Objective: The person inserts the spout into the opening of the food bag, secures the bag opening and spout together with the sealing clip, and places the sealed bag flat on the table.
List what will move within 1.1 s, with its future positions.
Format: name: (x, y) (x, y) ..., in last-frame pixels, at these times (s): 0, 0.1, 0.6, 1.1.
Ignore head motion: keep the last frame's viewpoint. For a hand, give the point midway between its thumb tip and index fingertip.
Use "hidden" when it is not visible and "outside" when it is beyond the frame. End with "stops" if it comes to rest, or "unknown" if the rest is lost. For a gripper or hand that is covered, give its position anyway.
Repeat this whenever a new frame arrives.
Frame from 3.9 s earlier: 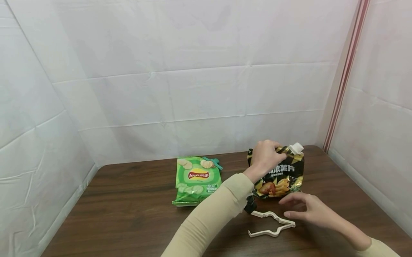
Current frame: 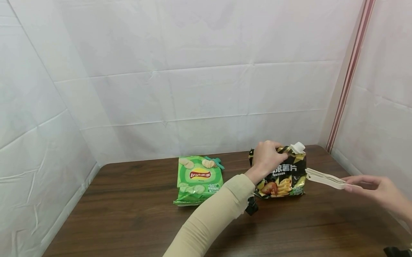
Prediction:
white sealing clip: (326, 179) (326, 177) (324, 164) (312, 159)
right hand: (334, 182) (336, 180) (332, 171) (319, 166)

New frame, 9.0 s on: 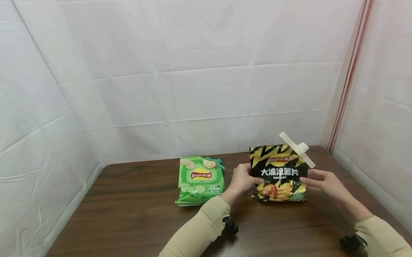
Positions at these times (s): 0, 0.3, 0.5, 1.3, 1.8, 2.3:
black and yellow chip bag with white spout: (279, 174) (277, 173) (275, 171) (266, 178) stops
white sealing clip: (297, 150) (295, 148) (290, 146) (272, 156) (270, 161) (270, 161)
left hand: (256, 173) (253, 171) (251, 171) (240, 170) stops
right hand: (296, 172) (293, 172) (290, 171) (279, 171) stops

